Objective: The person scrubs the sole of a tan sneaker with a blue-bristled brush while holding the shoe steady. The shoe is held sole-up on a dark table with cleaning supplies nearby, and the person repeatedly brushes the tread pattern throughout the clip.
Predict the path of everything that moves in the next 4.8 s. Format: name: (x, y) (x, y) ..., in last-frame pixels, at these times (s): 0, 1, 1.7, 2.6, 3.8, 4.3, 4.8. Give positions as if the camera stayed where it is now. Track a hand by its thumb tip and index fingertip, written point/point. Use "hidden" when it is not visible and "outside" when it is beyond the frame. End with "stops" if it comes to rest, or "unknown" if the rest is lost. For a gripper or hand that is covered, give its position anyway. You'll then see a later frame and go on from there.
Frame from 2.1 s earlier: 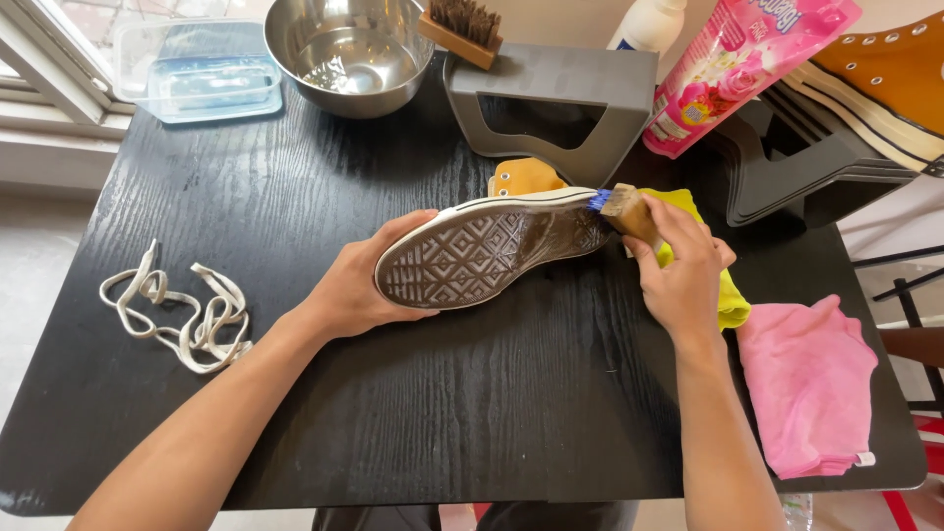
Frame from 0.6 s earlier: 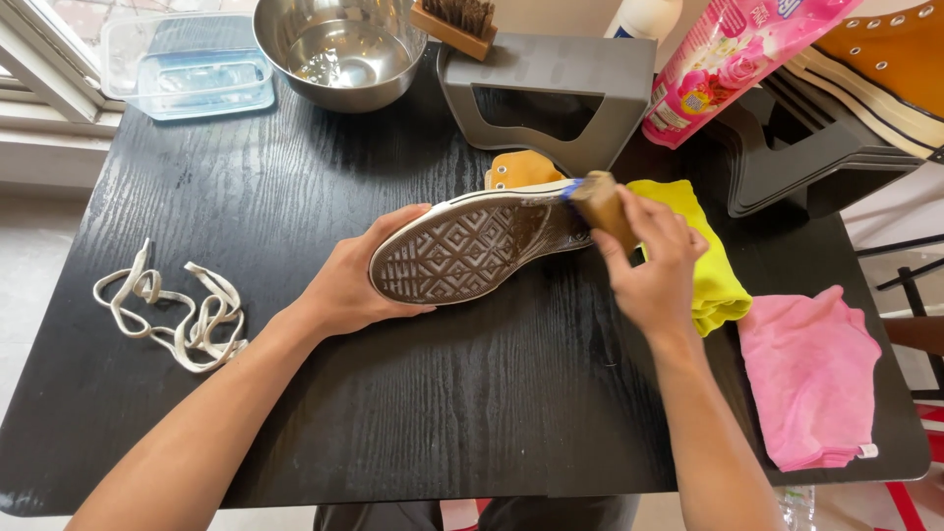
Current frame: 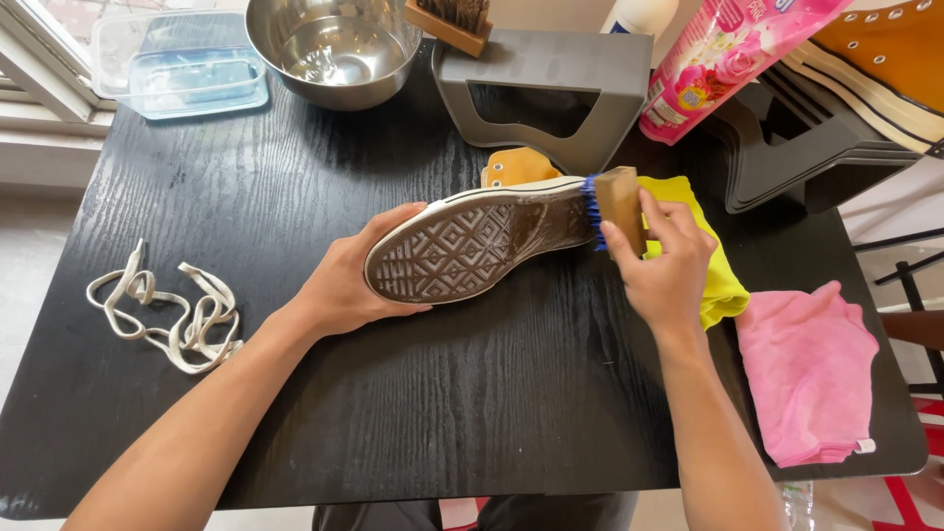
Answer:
right hand: (606, 227)/(640, 189) (618, 219)/(660, 187) (612, 220)/(650, 186) (611, 221)/(652, 184) (610, 225)/(646, 188) stops

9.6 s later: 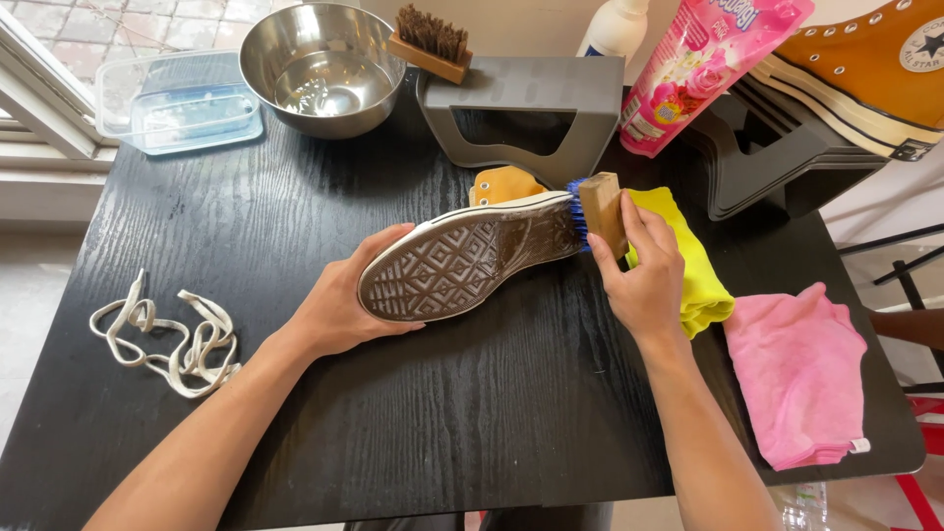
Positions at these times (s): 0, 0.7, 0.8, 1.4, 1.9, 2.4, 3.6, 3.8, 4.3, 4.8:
wooden brush with blue bristles: (597, 214) (567, 215) (581, 215) (609, 210) (598, 211) (570, 216) (607, 218) (584, 223) (593, 220) (596, 221)
right hand: (595, 236)/(623, 192) (564, 241)/(584, 201) (577, 238)/(597, 197) (606, 230)/(629, 189) (596, 231)/(619, 190) (572, 241)/(591, 196) (597, 239)/(634, 197) (574, 248)/(610, 201) (582, 243)/(619, 198) (586, 241)/(623, 198)

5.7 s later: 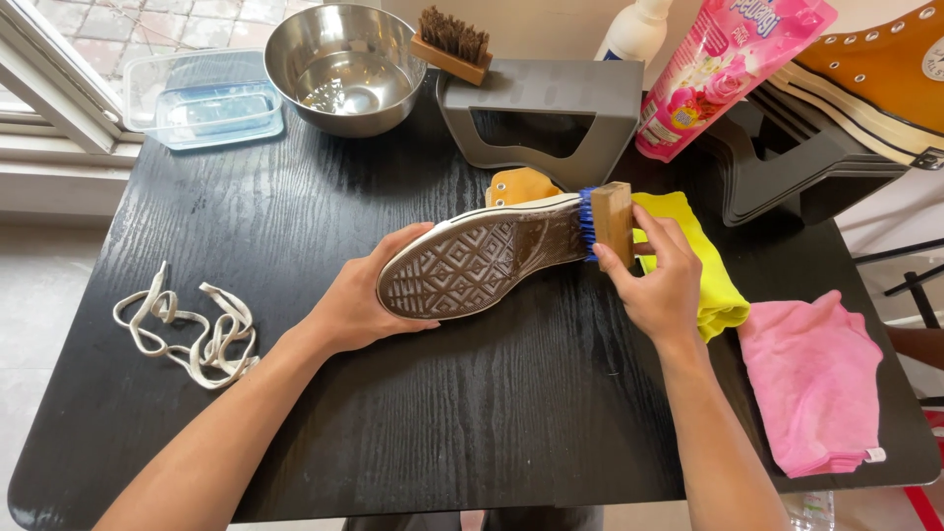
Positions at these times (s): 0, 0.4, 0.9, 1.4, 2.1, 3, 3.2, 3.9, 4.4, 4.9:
wooden brush with blue bristles: (608, 224) (608, 224) (608, 222) (613, 219) (614, 218) (616, 218) (616, 217) (616, 218) (583, 223) (582, 220)
right hand: (596, 247)/(636, 203) (597, 247)/(635, 203) (599, 245)/(637, 200) (607, 241)/(642, 198) (611, 245)/(633, 196) (611, 247)/(635, 194) (612, 247)/(635, 194) (611, 248)/(635, 194) (582, 253)/(601, 205) (579, 253)/(599, 206)

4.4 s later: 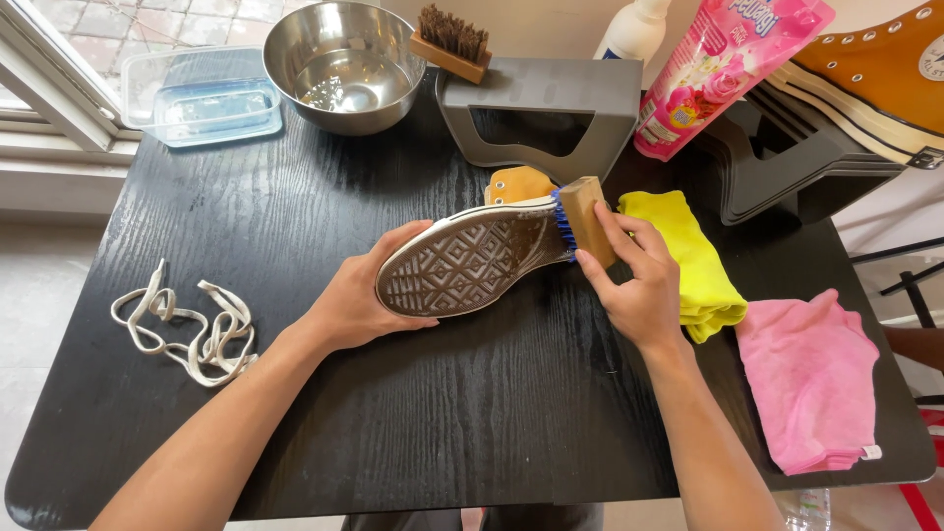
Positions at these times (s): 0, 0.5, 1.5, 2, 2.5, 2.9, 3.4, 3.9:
wooden brush with blue bristles: (583, 221) (582, 219) (573, 221) (582, 218) (578, 217) (546, 230) (557, 230) (582, 222)
right hand: (582, 252)/(601, 204) (579, 251)/(599, 205) (570, 251)/(590, 206) (581, 245)/(601, 202) (576, 242)/(595, 198) (539, 262)/(557, 216) (552, 261)/(569, 214) (579, 249)/(598, 202)

